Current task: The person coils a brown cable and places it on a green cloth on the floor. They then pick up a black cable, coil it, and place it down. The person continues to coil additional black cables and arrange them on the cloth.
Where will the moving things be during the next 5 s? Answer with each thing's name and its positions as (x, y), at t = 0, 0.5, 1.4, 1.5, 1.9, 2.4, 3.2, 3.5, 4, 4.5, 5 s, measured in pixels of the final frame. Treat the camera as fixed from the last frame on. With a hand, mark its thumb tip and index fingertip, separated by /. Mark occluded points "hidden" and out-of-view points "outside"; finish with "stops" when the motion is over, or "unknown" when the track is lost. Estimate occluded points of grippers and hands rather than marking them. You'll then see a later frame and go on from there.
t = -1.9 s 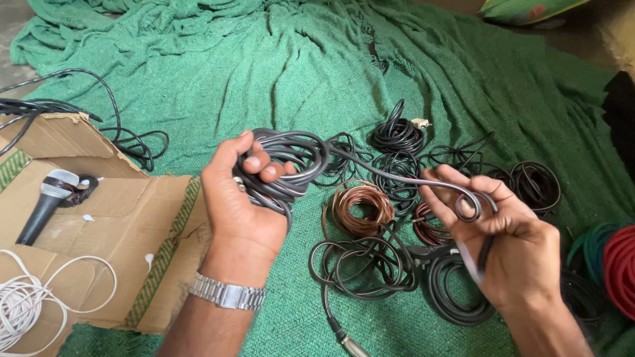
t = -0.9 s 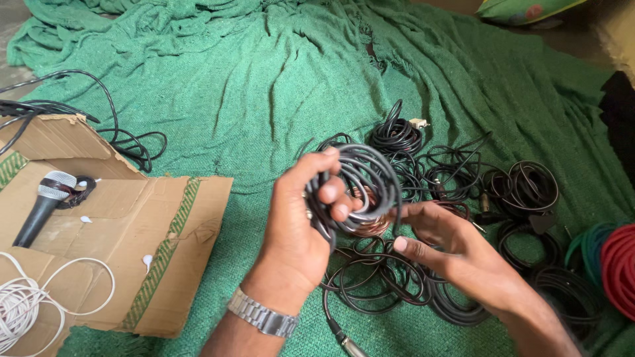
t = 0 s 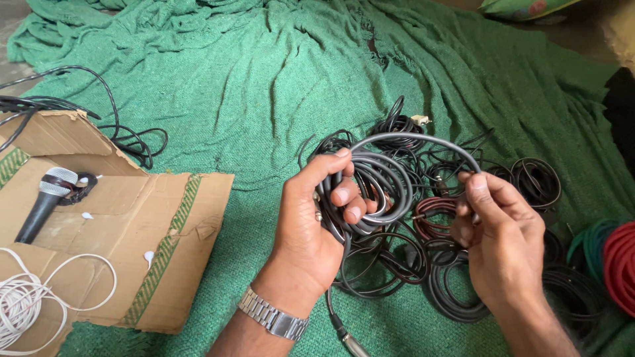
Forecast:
thick black audio cable with metal connectors: (365, 192) (352, 187) (327, 175) (335, 177) (352, 181) (363, 193) (360, 217) (347, 207) (351, 212) (316, 199) (288, 195)
left hand: (339, 151)/(340, 172) (328, 152)/(334, 166) (360, 173)/(364, 192) (376, 184)/(366, 208) (391, 209)/(372, 219) (392, 226)/(379, 219) (378, 243)/(360, 250) (375, 218)/(372, 226) (388, 232)/(374, 222) (357, 211)/(334, 211) (326, 193)/(303, 195)
right hand: (478, 181)/(463, 181) (401, 222)/(397, 253) (379, 251)/(388, 264) (376, 258)/(387, 263) (378, 285)/(361, 261) (385, 284)/(367, 275) (410, 233)/(394, 269) (448, 196)/(428, 229) (382, 249)/(405, 215) (434, 209)/(447, 228) (573, 173)/(549, 186)

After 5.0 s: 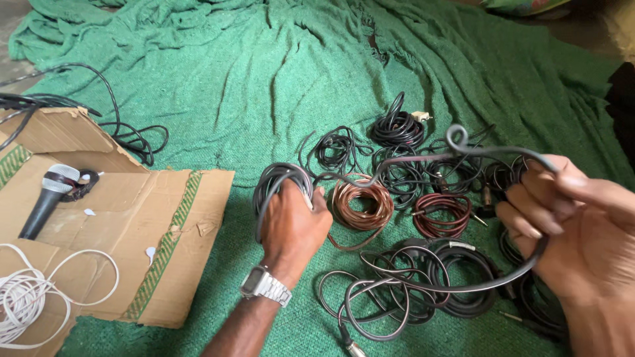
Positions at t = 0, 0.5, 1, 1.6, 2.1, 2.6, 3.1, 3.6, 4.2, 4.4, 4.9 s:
thick black audio cable with metal connectors: (284, 192) (318, 194) (314, 183) (364, 237) (386, 255) (391, 245) (388, 239) (385, 239) (389, 245) (385, 244) (383, 240)
left hand: (322, 191)/(300, 192) (355, 206)/(335, 206) (356, 201)/(331, 192) (372, 244)/(369, 244) (358, 214)/(370, 231) (368, 196)/(380, 216) (359, 176)/(376, 205) (369, 184)/(376, 204) (363, 202)/(387, 224) (361, 190)/(384, 216) (377, 193)/(381, 211)
right hand: (567, 169)/(544, 182) (392, 229)/(389, 208) (410, 231)/(417, 238) (441, 210)/(424, 222) (414, 249)/(381, 225) (424, 207)/(394, 231) (422, 206)/(385, 219) (416, 211)/(387, 225) (415, 210)/(399, 220) (409, 212)/(398, 223) (408, 204)/(376, 223)

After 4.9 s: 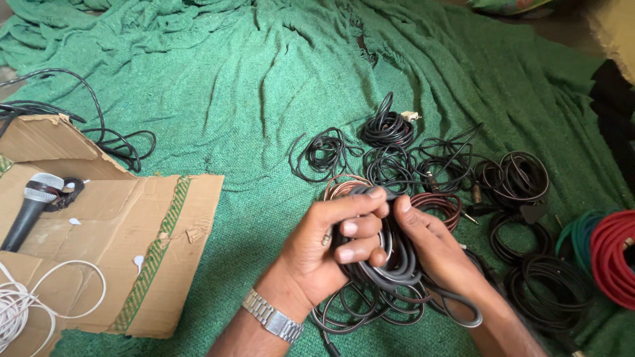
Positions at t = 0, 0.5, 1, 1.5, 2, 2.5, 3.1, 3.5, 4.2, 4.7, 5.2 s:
thick black audio cable with metal connectors: (379, 240) (340, 203) (323, 184) (334, 185) (321, 178) (306, 168) (320, 177) (306, 170) (304, 174) (293, 168) (343, 185)
left hand: (372, 192)/(377, 211) (314, 155)/(321, 176) (283, 142)/(294, 160) (303, 147)/(312, 167) (281, 141)/(286, 159) (266, 131)/(275, 150) (303, 143)/(308, 162) (286, 136)/(294, 155) (280, 140)/(287, 159) (305, 149)/(307, 165) (397, 209)/(364, 214)
right hand: (404, 203)/(372, 222) (439, 179)/(395, 216) (429, 220)/(401, 212) (406, 201)/(400, 212) (424, 207)/(413, 187) (411, 214)/(415, 189) (381, 228)/(406, 258) (388, 224)/(419, 216) (417, 238)/(406, 212) (393, 266)/(379, 259) (377, 256)/(367, 259)

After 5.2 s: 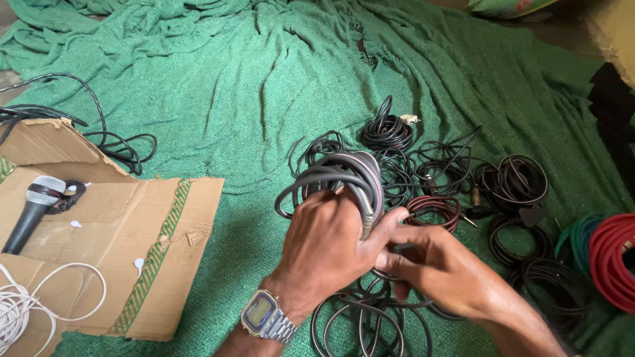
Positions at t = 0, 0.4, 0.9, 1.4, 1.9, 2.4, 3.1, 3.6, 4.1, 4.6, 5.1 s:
thick black audio cable with metal connectors: (343, 188) (338, 188) (343, 207) (322, 197) (341, 206) (349, 210) (343, 208) (346, 208) (340, 197) (320, 183) (329, 199)
left hand: (397, 212)/(364, 217) (379, 213)/(358, 211) (376, 248)/(356, 241) (358, 224)/(338, 231) (370, 244)/(351, 228) (381, 231)/(377, 225) (374, 227)/(376, 209) (361, 204)/(361, 209) (369, 200)/(368, 212) (356, 198)/(344, 204) (364, 208)/(362, 218)
right hand: (377, 259)/(367, 262) (394, 263)/(388, 232) (422, 208)/(411, 205) (388, 248)/(382, 241) (438, 191)/(457, 181) (385, 253)/(383, 194) (399, 220)/(391, 215) (413, 277)/(383, 245) (417, 216)/(401, 228) (426, 221)/(424, 202) (404, 218)/(402, 207)

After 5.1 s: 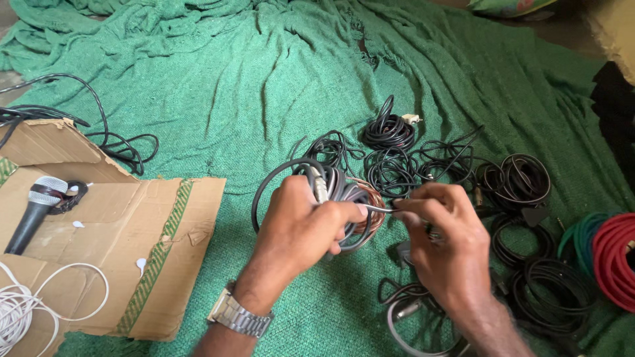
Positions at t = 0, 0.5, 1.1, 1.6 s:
thick black audio cable with metal connectors: (327, 198) (345, 217) (318, 184) (301, 167)
left hand: (362, 208)/(360, 218) (373, 209)/(376, 217) (363, 200)/(341, 212) (344, 167)/(329, 201)
right hand: (403, 217)/(400, 206) (403, 227)/(396, 212) (427, 228)/(402, 214) (386, 233)/(396, 225)

